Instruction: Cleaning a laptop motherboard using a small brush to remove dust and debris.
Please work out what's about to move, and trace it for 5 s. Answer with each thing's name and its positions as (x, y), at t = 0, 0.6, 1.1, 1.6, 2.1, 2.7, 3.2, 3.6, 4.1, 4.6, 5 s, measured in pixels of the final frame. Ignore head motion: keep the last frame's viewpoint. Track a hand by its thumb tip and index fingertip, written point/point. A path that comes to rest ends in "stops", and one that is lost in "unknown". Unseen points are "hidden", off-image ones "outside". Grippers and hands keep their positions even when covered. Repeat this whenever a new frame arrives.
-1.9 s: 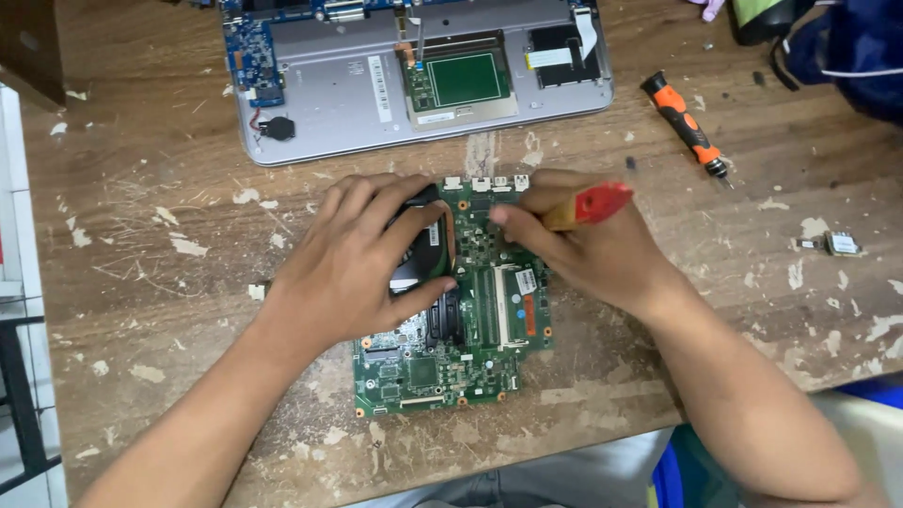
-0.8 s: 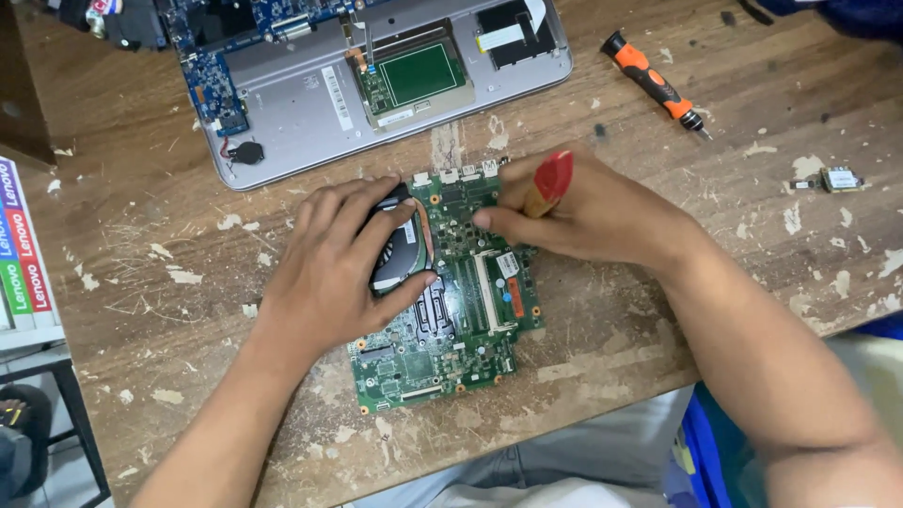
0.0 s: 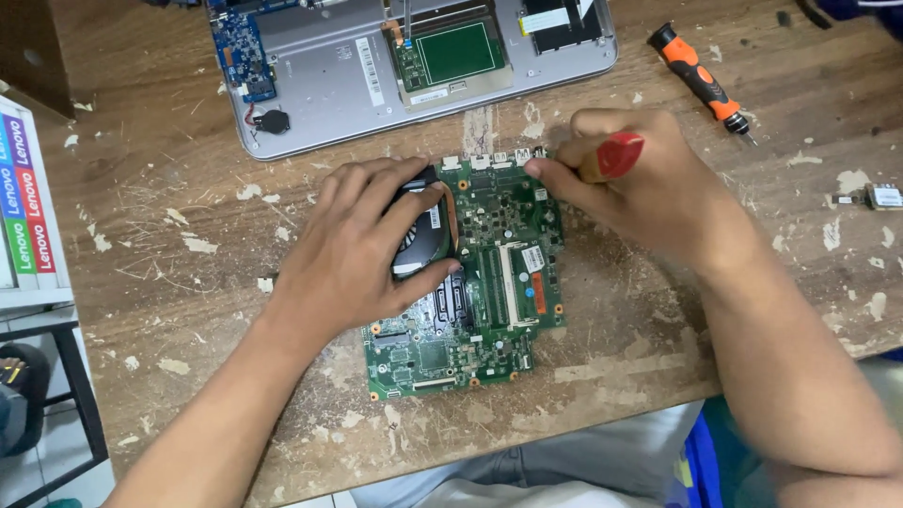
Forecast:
small wooden brush with red handle tip: (601, 164) (603, 196) (596, 211) (589, 193) (559, 200) (560, 193) (537, 190) (537, 196) (504, 230) (522, 229) (503, 301)
left hand: (456, 270)/(439, 190) (456, 269)/(437, 190) (456, 270)/(439, 190) (457, 271)/(440, 190) (461, 270)/(443, 189) (456, 266)/(440, 188) (454, 279)/(443, 193) (444, 288)/(446, 194) (425, 288)/(448, 192) stops
right hand: (529, 171)/(618, 187) (529, 234)/(587, 247) (528, 247)/(582, 256) (514, 217)/(591, 229) (488, 222)/(549, 235) (490, 218)/(551, 239) (476, 227)/(464, 211) (477, 219)/(476, 193) (455, 278)/(454, 268) (462, 248)/(475, 239) (459, 348)/(456, 335)

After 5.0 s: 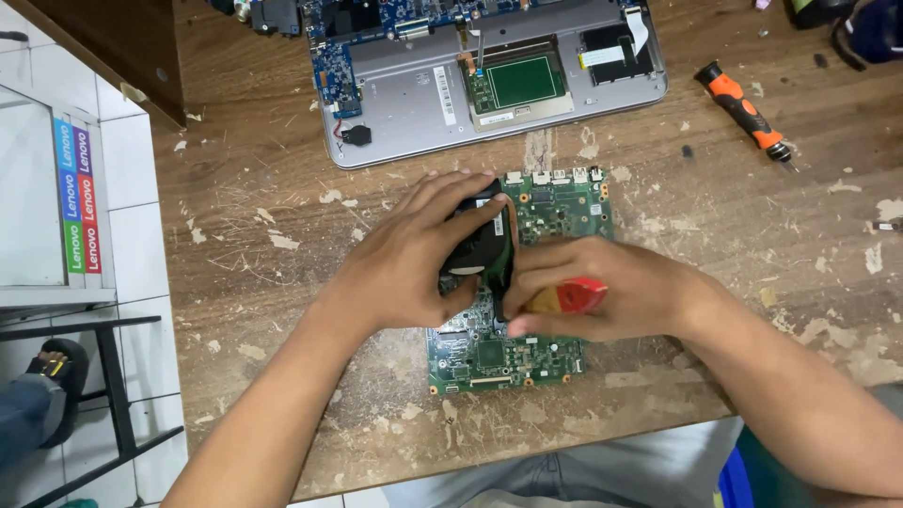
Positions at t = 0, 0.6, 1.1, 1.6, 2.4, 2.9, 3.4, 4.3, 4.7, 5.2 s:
small wooden brush with red handle tip: (556, 298) (545, 301) (564, 283) (565, 275) (588, 297) (589, 290) (590, 312) (578, 273) (589, 266) (596, 235)
right hand: (515, 338)/(510, 329) (504, 329)/(501, 315) (522, 312)/(516, 303) (521, 293)/(520, 285) (535, 325)/(546, 316) (541, 327)/(547, 327) (543, 362)/(549, 352) (541, 326)/(538, 318) (548, 313)/(546, 308) (551, 267)/(558, 263)

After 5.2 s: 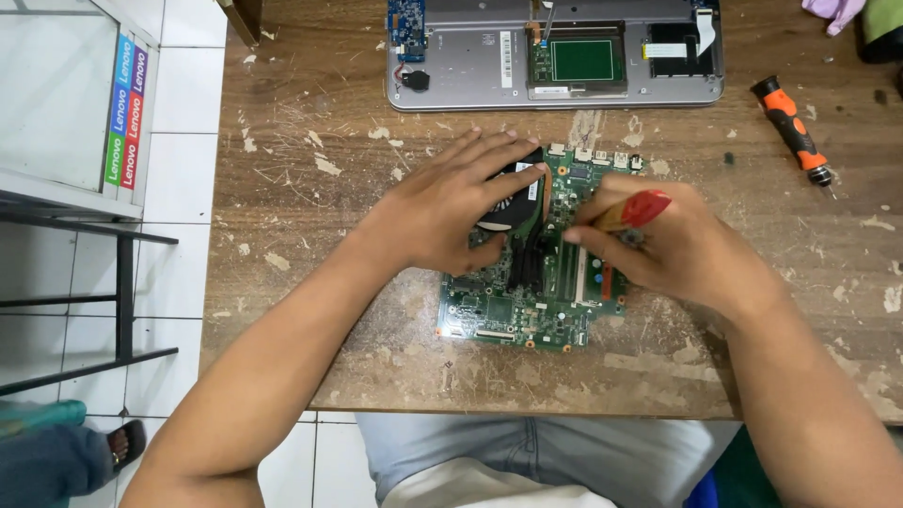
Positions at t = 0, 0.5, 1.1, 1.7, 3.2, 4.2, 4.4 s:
small wooden brush with red handle tip: (621, 214) (613, 242) (630, 205) (669, 181) (620, 212) (554, 270) (541, 289)
left hand: (501, 248)/(547, 168) (501, 246)/(545, 169) (502, 244)/(546, 167) (504, 246)/(546, 168) (514, 237)/(543, 170) (506, 204)/(509, 156) (511, 194)/(507, 158)
right hand: (571, 238)/(578, 236) (571, 283)/(577, 278) (578, 227)/(585, 227) (605, 195)/(611, 209) (556, 235)/(562, 236) (502, 281)/(506, 272) (489, 309)/(487, 296)

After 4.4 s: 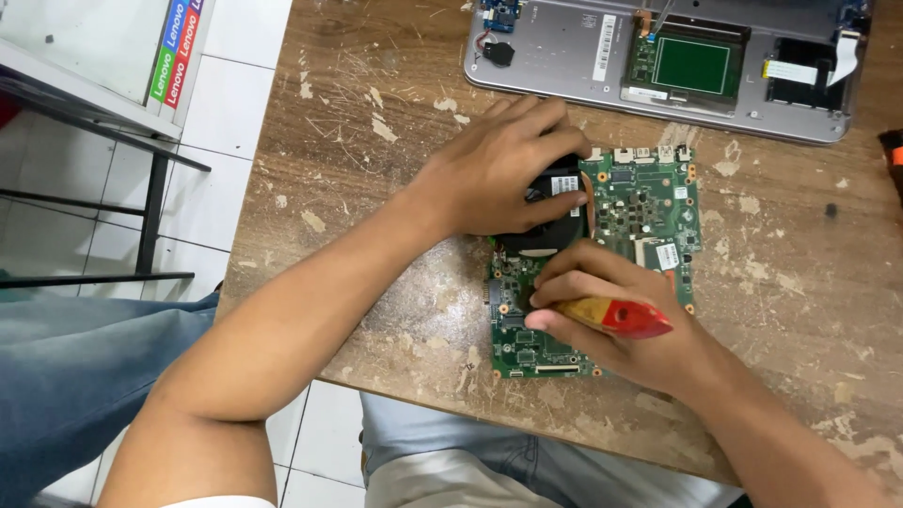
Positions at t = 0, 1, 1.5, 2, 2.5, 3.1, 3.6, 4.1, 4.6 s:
small wooden brush with red handle tip: (598, 313) (588, 306) (623, 297) (570, 305) (580, 304) (574, 296) (583, 300) (590, 283) (596, 295)
right hand: (536, 323)/(535, 307) (518, 309)/(516, 295) (543, 290)/(543, 276) (513, 303)/(517, 288) (523, 296)/(528, 293) (528, 281)/(540, 275) (520, 298)/(517, 283) (538, 274)/(542, 276) (545, 285)/(554, 278)

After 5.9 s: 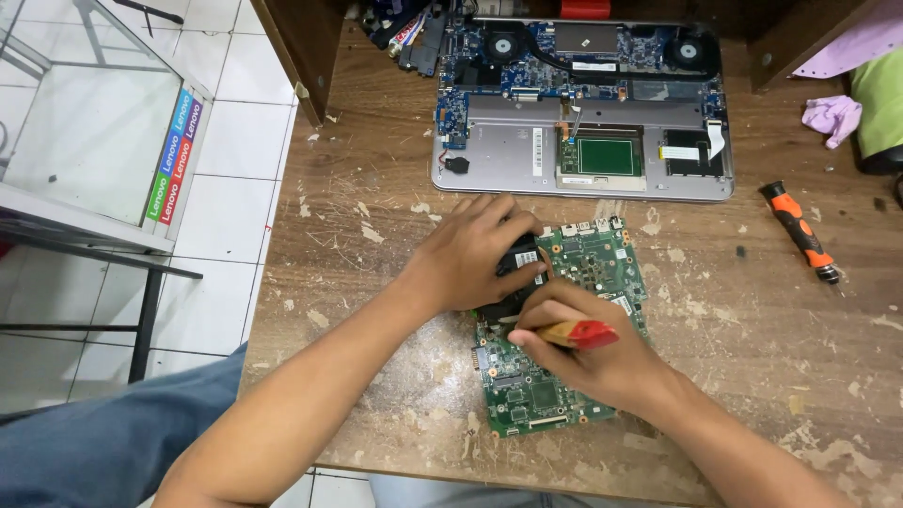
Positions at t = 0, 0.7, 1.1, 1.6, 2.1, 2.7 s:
small wooden brush with red handle tip: (564, 333) (609, 311) (634, 316) (689, 289) (660, 258) (646, 258)
left hand: (541, 270)/(534, 237) (549, 266)/(542, 234) (542, 284)/(544, 233) (506, 337)/(554, 251) (521, 329)/(557, 242) (516, 348)/(527, 237)
right hand: (513, 329)/(522, 338) (543, 318)/(549, 322) (570, 309)/(577, 300) (622, 274)/(633, 271) (627, 283)/(629, 279) (638, 287)/(670, 279)

